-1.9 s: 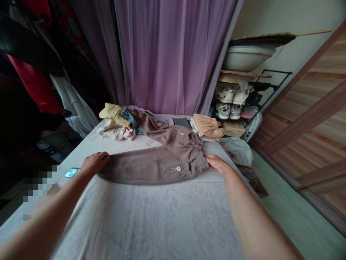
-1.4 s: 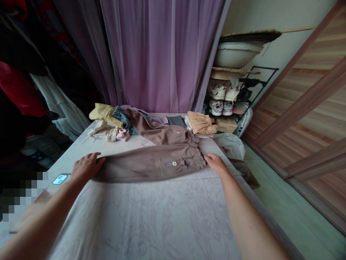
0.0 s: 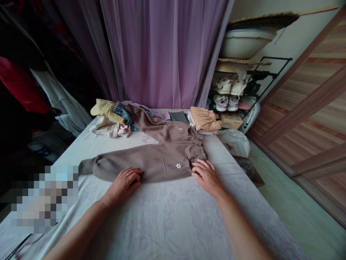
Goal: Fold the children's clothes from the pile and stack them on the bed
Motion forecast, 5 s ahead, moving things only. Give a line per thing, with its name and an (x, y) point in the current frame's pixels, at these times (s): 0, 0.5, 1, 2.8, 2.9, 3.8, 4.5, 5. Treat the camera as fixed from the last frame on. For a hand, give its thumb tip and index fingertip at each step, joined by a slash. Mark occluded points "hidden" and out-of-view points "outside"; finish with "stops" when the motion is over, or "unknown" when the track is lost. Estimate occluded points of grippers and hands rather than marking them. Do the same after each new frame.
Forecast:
left hand: (139, 180)/(138, 183) (151, 157)/(152, 152) (144, 159)/(142, 150) (92, 157)/(93, 158) (94, 156)/(91, 161) (103, 158)/(106, 156) (126, 166)/(123, 155) (126, 166)/(123, 156)
right hand: (194, 172)/(191, 173) (173, 154)/(171, 150) (177, 157)/(178, 149) stops

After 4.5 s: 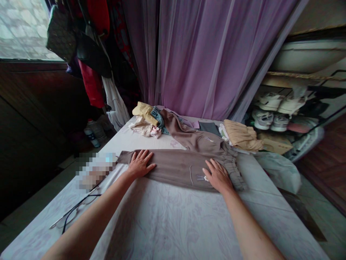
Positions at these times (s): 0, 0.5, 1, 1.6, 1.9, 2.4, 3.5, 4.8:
left hand: (155, 164)/(153, 153) (155, 164)/(153, 154) (155, 164)/(153, 153) (153, 163)/(151, 153) (161, 158)/(160, 151) (166, 145)/(164, 147) (192, 168)/(191, 158) (173, 140)/(185, 137)
right hand: (205, 169)/(206, 161) (205, 169)/(206, 162) (206, 171)/(205, 162) (210, 173)/(207, 167) (214, 164)/(211, 157) (215, 166)/(212, 161) (219, 142)/(214, 136) (217, 169)/(211, 167)

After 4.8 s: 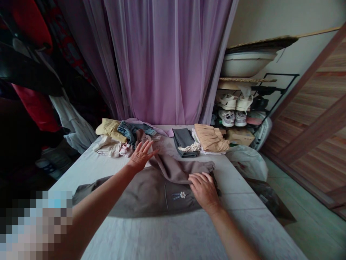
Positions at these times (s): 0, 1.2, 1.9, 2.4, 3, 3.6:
brown children's trousers: (159, 181) (157, 183) (156, 186) (158, 186) stops
left hand: (145, 157)/(158, 151) (97, 191)/(107, 187) (87, 203)/(95, 201) (93, 189)/(94, 185) (89, 188)/(90, 181) (87, 191)/(94, 187)
right hand: (193, 182)/(187, 180) (200, 189)/(193, 187) (200, 200)/(191, 198) (211, 174)/(214, 167) (212, 178)/(214, 172) (211, 177)/(214, 177)

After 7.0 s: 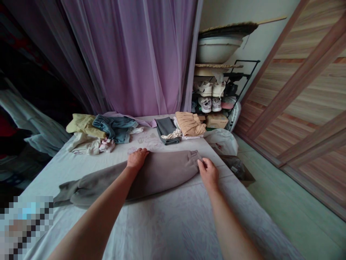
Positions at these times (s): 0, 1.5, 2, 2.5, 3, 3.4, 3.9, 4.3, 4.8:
left hand: (147, 153)/(145, 153) (133, 180)/(137, 168) (133, 180)/(138, 170) (134, 179)/(138, 168) (135, 180)/(138, 167) (130, 184)/(133, 169) (117, 188)/(122, 176) (119, 187)/(125, 175) (116, 187)/(119, 174)
right hand: (198, 160)/(198, 159) (142, 190)/(141, 182) (139, 193)/(140, 197) (136, 204)/(137, 202) (136, 206)/(135, 209) (141, 206)/(140, 206) (147, 198)/(145, 201) (130, 183)/(127, 177) (144, 178)/(145, 167)

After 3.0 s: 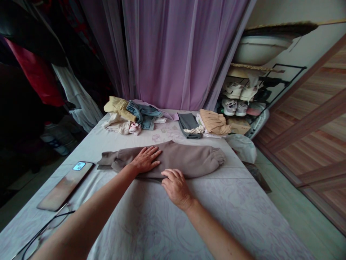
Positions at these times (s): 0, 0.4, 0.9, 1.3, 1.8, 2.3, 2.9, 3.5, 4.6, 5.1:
left hand: (160, 162)/(161, 151) (155, 164)/(157, 153) (145, 165)/(148, 156) (145, 165)/(150, 156) (143, 164)/(145, 154) (108, 160)/(105, 159) (116, 153)/(118, 142) (153, 162)/(151, 151) (201, 178)/(200, 160) (201, 177)/(201, 161)
right hand: (162, 182)/(160, 184) (166, 183)/(165, 183) (172, 178)/(170, 180) (158, 162)/(154, 157) (167, 162)/(168, 153) (167, 162)/(168, 153) (157, 160)/(158, 150) (184, 153)/(182, 147) (218, 160)/(214, 160) (217, 154)/(212, 155)

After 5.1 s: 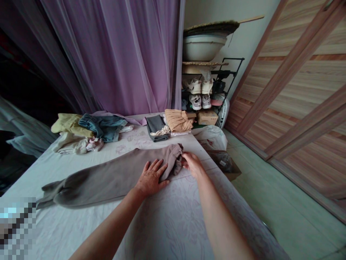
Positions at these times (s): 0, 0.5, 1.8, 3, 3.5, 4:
left hand: (168, 182)/(168, 164) (164, 173)/(167, 165) (164, 170)/(166, 164) (141, 165)/(138, 155) (112, 173)/(110, 163) (112, 174)/(109, 164)
right hand: (180, 153)/(178, 155) (188, 156)/(187, 152) (187, 161)/(186, 162) (162, 161)/(164, 152) (163, 161)/(164, 153) (135, 171)/(136, 160)

